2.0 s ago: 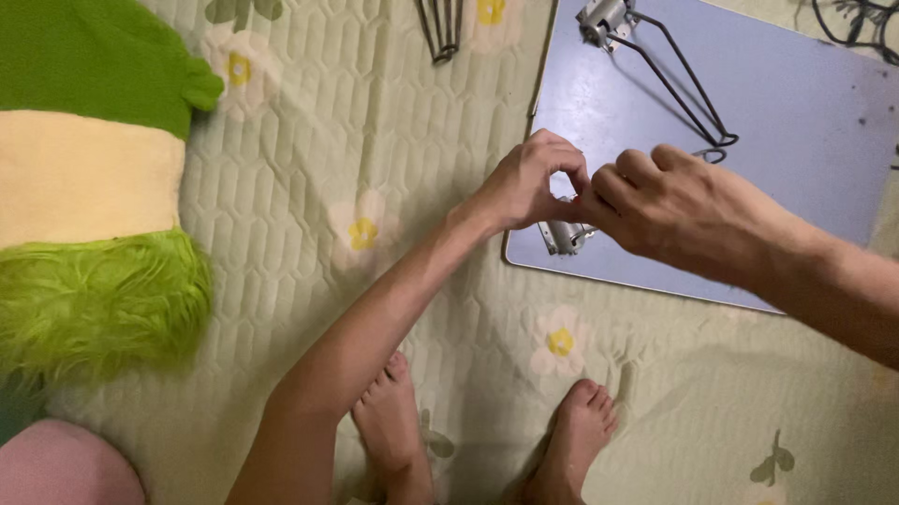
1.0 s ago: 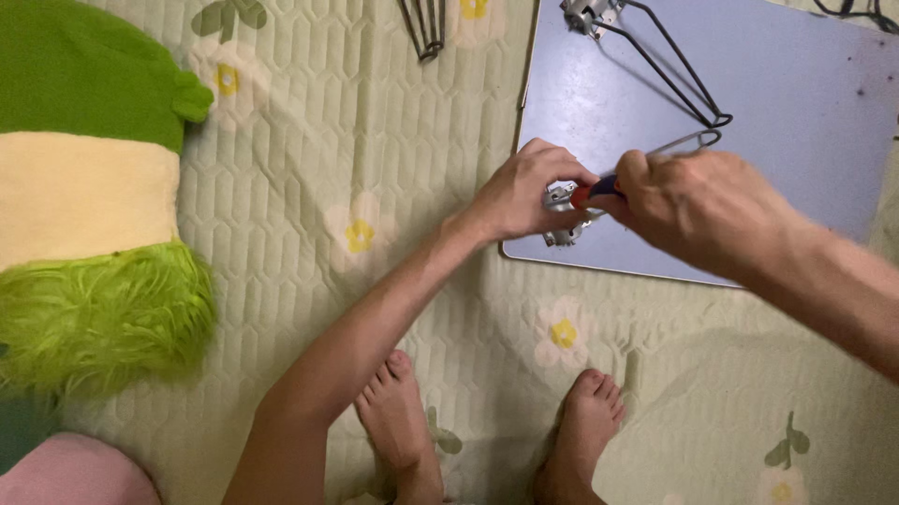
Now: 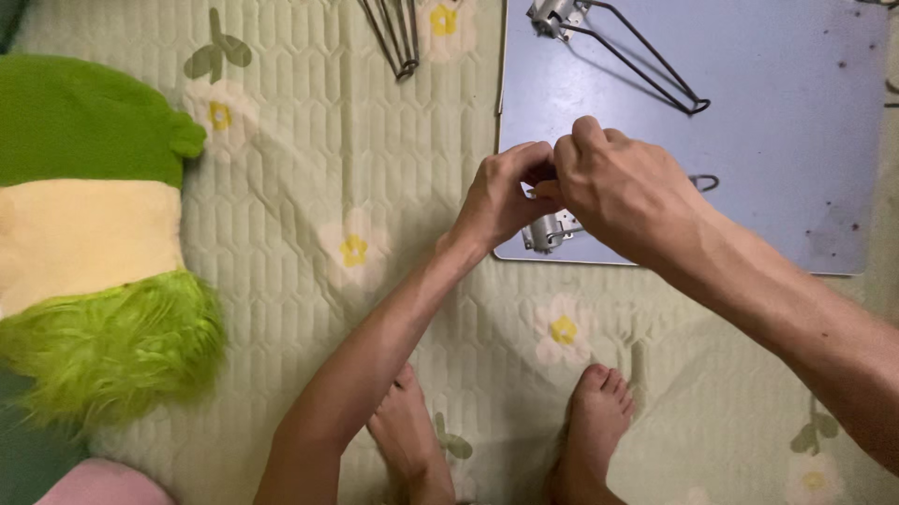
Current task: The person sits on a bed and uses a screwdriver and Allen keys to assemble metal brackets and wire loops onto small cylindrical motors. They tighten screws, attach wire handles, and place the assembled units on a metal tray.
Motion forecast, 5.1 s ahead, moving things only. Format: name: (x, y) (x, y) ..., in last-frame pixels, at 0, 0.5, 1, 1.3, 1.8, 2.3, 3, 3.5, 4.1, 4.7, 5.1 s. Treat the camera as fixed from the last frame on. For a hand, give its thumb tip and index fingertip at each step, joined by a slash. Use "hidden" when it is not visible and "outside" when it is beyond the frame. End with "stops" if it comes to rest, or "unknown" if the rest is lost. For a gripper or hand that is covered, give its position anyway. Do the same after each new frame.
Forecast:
orange and blue screwdriver: (542, 177) (562, 184) (561, 183) (554, 157) (537, 175) (550, 178) (592, 160) (546, 178) (587, 185) (560, 202) (542, 191)
wire loop leg with metal hinge bracket: (597, 210) (597, 210) (597, 210) (616, 207) (607, 182) (607, 180) (610, 174) (606, 185) (600, 184) stops
left hand: (566, 196)/(554, 172) (560, 199)/(564, 174) (553, 203)/(560, 178) (555, 179)/(558, 148) (573, 166)/(553, 190) (590, 173)/(560, 202) (629, 173)/(593, 139) (585, 153)/(571, 179) (592, 221)/(577, 215) (602, 172)/(576, 194) (585, 175)/(565, 193)
right hand: (562, 185)/(589, 164) (575, 203)/(573, 166) (567, 206)/(578, 172) (617, 238)/(623, 177) (610, 182)/(602, 161) (611, 184)/(601, 163) (600, 184)/(598, 163) (606, 191)/(597, 168) (602, 194)/(595, 168) (602, 193)/(595, 168) (607, 199)/(595, 164)

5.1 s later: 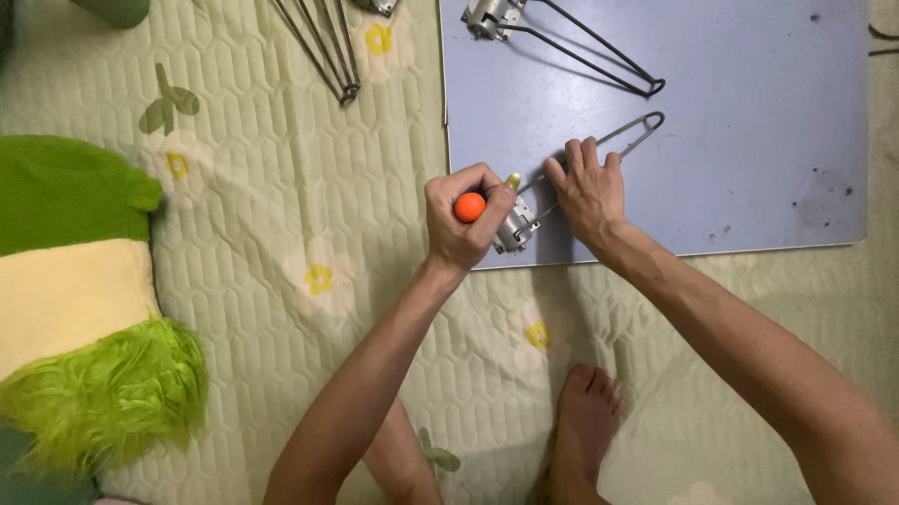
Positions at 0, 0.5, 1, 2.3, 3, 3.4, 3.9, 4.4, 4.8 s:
orange and blue screwdriver: (471, 208) (468, 204) (479, 194) (610, 201) (569, 127) outside outside outside outside
left hand: (507, 186)/(495, 205) (505, 193)/(494, 207) (516, 210)/(497, 212) (670, 330)/(658, 294) outside outside outside outside outside
right hand: (577, 198)/(558, 165) (573, 187)/(556, 163) (575, 190)/(557, 161) (619, 185)/(572, 204) (586, 149)/(554, 173) outside/(475, 14) outside outside outside

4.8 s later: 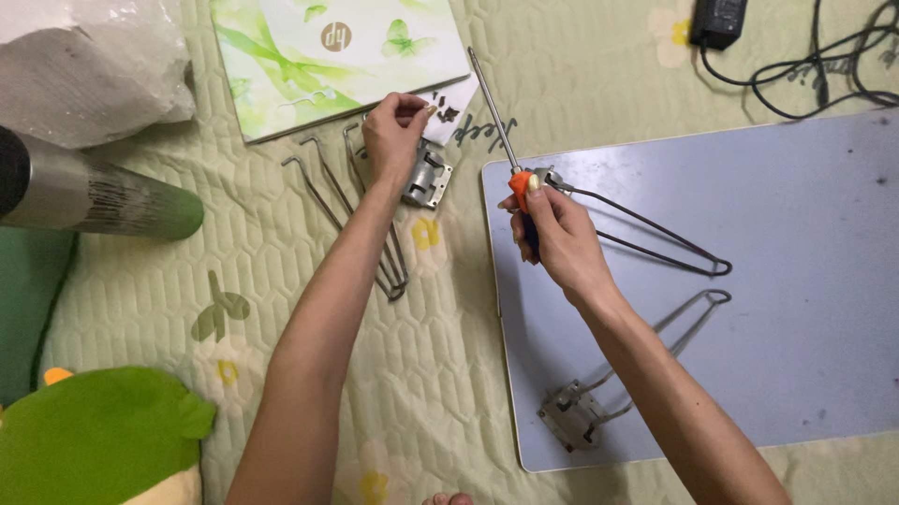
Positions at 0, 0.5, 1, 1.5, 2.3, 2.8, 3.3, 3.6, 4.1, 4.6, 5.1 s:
orange and blue screwdriver: (513, 161) (542, 185) (674, 375) (739, 423) (745, 434) (742, 430) (742, 433) (747, 438) (740, 442) (763, 473) (724, 443)
small dark screw: hidden hidden (584, 266) (670, 304) (632, 286) (633, 286) (631, 285) (627, 286) (627, 303) (625, 315) (622, 320)
left hand: (428, 111)/(420, 106) (468, 149)/(468, 132) (562, 292)/(565, 261) (643, 331)/(645, 296) (611, 304)/(616, 272) (614, 303)/(612, 271) (618, 308)/(616, 271) (614, 305)/(617, 279) (612, 315)/(620, 306) (611, 323)/(618, 317) (609, 332)/(611, 321)
right hand: (534, 186)/(505, 206) (567, 210)/(539, 236) (715, 428)/(677, 419) (779, 488)/(739, 468) (780, 498)/(788, 475) (765, 492)/(791, 479) (766, 489)/(798, 483) (764, 491)/(811, 487) outside/(796, 491) outside outside/(775, 480)

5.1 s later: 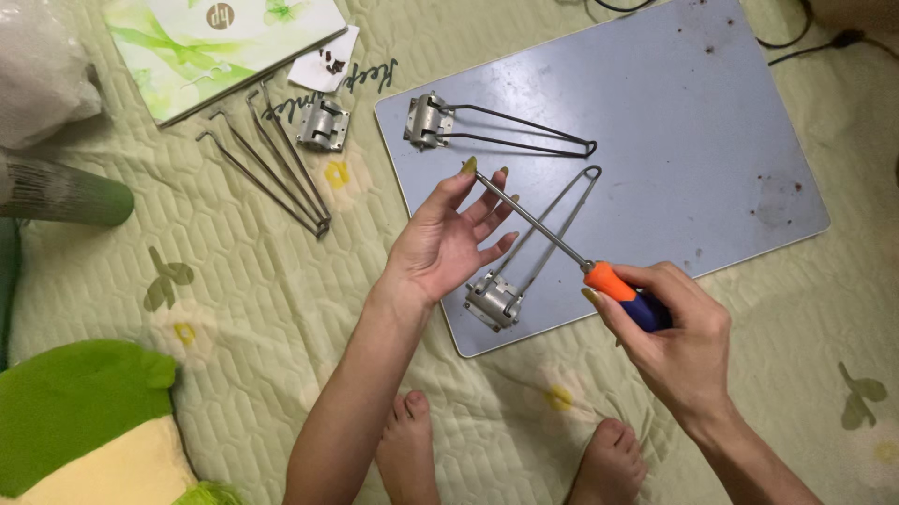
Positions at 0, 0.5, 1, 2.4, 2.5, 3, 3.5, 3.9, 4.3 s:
orange and blue screwdriver: (573, 255) (602, 279) (575, 328) (553, 322) (551, 322) (542, 322) (548, 326) (523, 317) (532, 331)
small dark screw: (475, 173) (484, 222) (506, 322) (493, 320) (490, 319) (486, 318) hidden hidden hidden
left hand: (463, 181)/(471, 178) (536, 275)/(548, 261) (578, 329)/(604, 334) (554, 322)/(574, 327) (553, 321)/(577, 328) (531, 317)/(554, 321) (530, 347)/(523, 318) (525, 327)/(521, 303) (541, 351)/(533, 313)
right hand: (596, 300)/(612, 272) (638, 311)/(647, 277) (600, 351)/(591, 325) (579, 331)/(570, 316) (573, 331)/(565, 315) (569, 341)/(531, 305) (574, 349)/(623, 336) (531, 352)/(519, 300) (546, 358)/(578, 334)

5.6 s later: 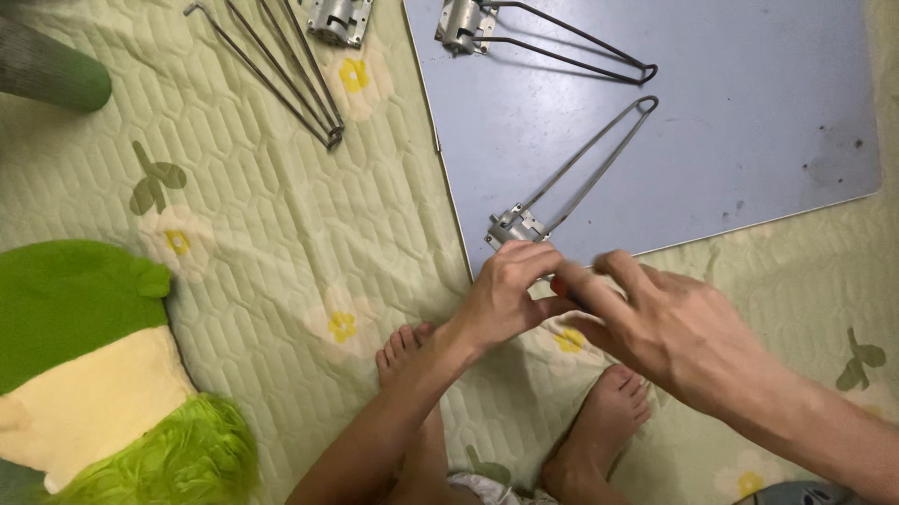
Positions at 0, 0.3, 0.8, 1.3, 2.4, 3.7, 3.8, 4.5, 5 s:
orange and blue screwdriver: (562, 286) (564, 278) (572, 274) (576, 279) (577, 272) (575, 273) (575, 279) (561, 279) (588, 286)
left hand: (571, 300)/(561, 278) (570, 297)/(578, 262) (577, 285)/(574, 259) (583, 295)/(584, 267) (609, 319)/(593, 282) (606, 284)/(584, 276) (589, 294)/(566, 283) (620, 299)/(592, 281) (611, 299)/(587, 285)
right hand: (577, 327)/(573, 266) (643, 310)/(585, 253) (586, 316)/(596, 259) (588, 309)/(645, 305) (573, 293)/(629, 287) (579, 300)/(628, 285) (591, 296)/(640, 306) (595, 297)/(601, 279) (610, 286)/(624, 276)

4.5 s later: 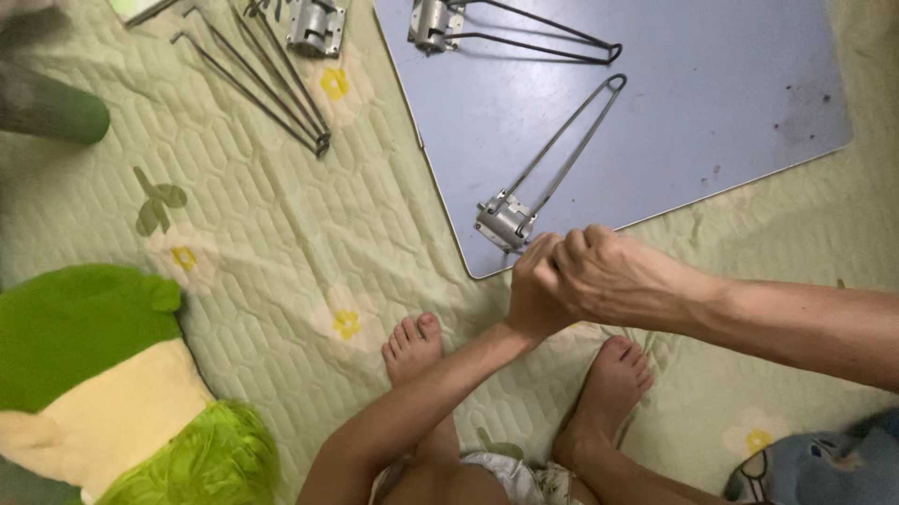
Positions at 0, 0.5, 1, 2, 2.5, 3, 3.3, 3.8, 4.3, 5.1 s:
orange and blue screwdriver: (541, 261) (569, 268) (552, 270) (566, 219) hidden hidden hidden hidden (757, 114) (659, 62)
wire loop leg with metal hinge bracket: (548, 164) (548, 164) (548, 164) (548, 164) (548, 164) (548, 164) (548, 164) (548, 164) (561, 154) (561, 186)
left hand: (599, 275)/(570, 260) (594, 280)/(571, 269) (600, 269)/(578, 265) (580, 232)/(583, 224) (577, 227)/(560, 221) (559, 190)/(533, 191) (563, 225)/(542, 230) (563, 240)/(556, 232) (568, 165)/(534, 126) (560, 200)/(534, 202)
right hand: (574, 275)/(578, 257) (588, 264)/(601, 254) (587, 274)/(593, 253) (580, 191)/(597, 176) (533, 214)/(538, 180) (516, 194)/(548, 182) (551, 246)/(532, 222) (548, 256)/(562, 233) (814, 174)/(779, 172) (655, 120)/(670, 111)

